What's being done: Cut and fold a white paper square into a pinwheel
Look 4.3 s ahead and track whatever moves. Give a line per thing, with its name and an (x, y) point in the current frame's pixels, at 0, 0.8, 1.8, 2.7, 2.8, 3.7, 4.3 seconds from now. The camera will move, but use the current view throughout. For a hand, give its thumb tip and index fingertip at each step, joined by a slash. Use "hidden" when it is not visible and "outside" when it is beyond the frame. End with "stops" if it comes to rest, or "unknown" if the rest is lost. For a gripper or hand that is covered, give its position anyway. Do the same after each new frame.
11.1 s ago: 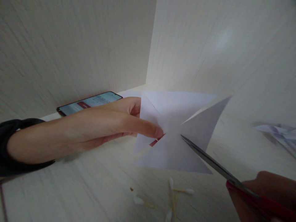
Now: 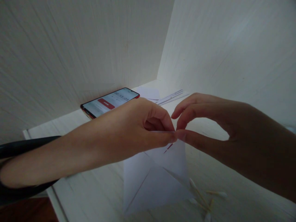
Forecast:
white paper square with diagonal cuts: (156, 165) (156, 170) (157, 168) (155, 170) (155, 170) (154, 174) (153, 175)
right hand: (177, 130)/(179, 131) (177, 131)/(178, 130) (173, 136)/(176, 135) (176, 136)/(179, 138) (175, 137)/(179, 138) (181, 136)/(180, 139) (179, 141)/(181, 143)

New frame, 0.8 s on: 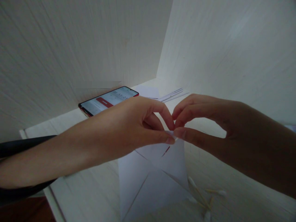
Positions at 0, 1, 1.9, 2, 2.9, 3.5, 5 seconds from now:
white paper square with diagonal cuts: (154, 168) (155, 166) (153, 167) (153, 168) (152, 172) (151, 173) (146, 173)
left hand: (171, 136)/(174, 137) (174, 139)/(179, 117) (174, 143)/(174, 139) (173, 144)/(172, 141) (177, 141)/(182, 150) (175, 142)/(178, 151) (176, 142)/(180, 149)
right hand: (175, 129)/(175, 128) (171, 134)/(174, 133) (174, 134)/(176, 136) (173, 135)/(176, 136) (179, 134)/(177, 137) (177, 139)/(178, 140) (186, 137)/(176, 145)

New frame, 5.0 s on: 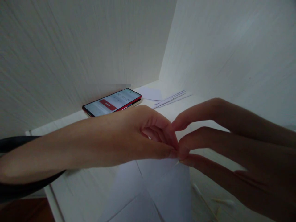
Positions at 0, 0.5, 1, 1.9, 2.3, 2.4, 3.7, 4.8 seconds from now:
white paper square with diagonal cuts: (148, 188) (150, 192) (150, 190) (147, 175) (146, 174) (146, 175) (162, 198) (176, 194)
red-handled scissors: (233, 157) (233, 157) (233, 157) (233, 157) (233, 157) (233, 157) (235, 159) (241, 141)
left hand: (180, 153)/(185, 159) (177, 151)/(178, 161) (180, 152)/(179, 159) (172, 136)/(175, 143) (173, 136)/(173, 140) (174, 136)/(174, 140) (172, 144)/(171, 154) (178, 134)/(171, 140)
right hand: (193, 150)/(182, 160) (183, 144)/(180, 152) (181, 143)/(182, 146) (183, 135)/(181, 140) (178, 133)/(180, 138) (179, 135)/(181, 140) (252, 160)/(254, 162) (217, 167)/(227, 151)

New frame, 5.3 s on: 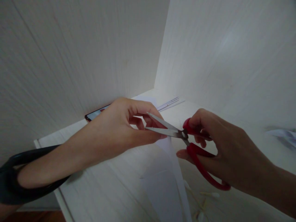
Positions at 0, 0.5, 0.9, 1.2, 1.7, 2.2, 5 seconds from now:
white paper square with diagonal cuts: (166, 178) (177, 180) (180, 179) (182, 179) (187, 179) (179, 178) hidden
red-handled scissors: (185, 135) (189, 135) (189, 135) (190, 135) (192, 134) (203, 124) (187, 142)
left hand: (168, 136)/(169, 136) (167, 137)/(169, 131) (169, 133)/(173, 131) (169, 130)/(171, 128) (171, 129)/(179, 126) (170, 128)/(166, 132) unknown
right hand: (175, 144)/(191, 135) (178, 144)/(196, 135) (180, 141)/(197, 135) (180, 140)/(201, 138) (185, 139)/(204, 135) (188, 131)/(209, 132) (190, 147)/(200, 150)

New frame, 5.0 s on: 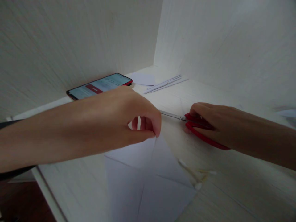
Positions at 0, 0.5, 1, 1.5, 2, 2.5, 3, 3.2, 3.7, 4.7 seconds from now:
white paper square with diagonal cuts: hidden hidden (148, 164) (165, 172) (172, 171) (182, 172) (184, 209) (187, 207) (181, 186) (178, 177)
red-handled scissors: (186, 120) (184, 118) (176, 111) (189, 99) outside (273, 158) (290, 167) (285, 166) (278, 164) (255, 123)
right hand: (188, 126)/(200, 129) (186, 124)/(201, 127) (178, 118)/(182, 114) (190, 109)/(190, 108) (285, 171)/(295, 171) (264, 183)/(265, 174) (274, 188)/(276, 174) (273, 188)/(275, 175) (267, 185)/(274, 173) (196, 145)/(189, 133)

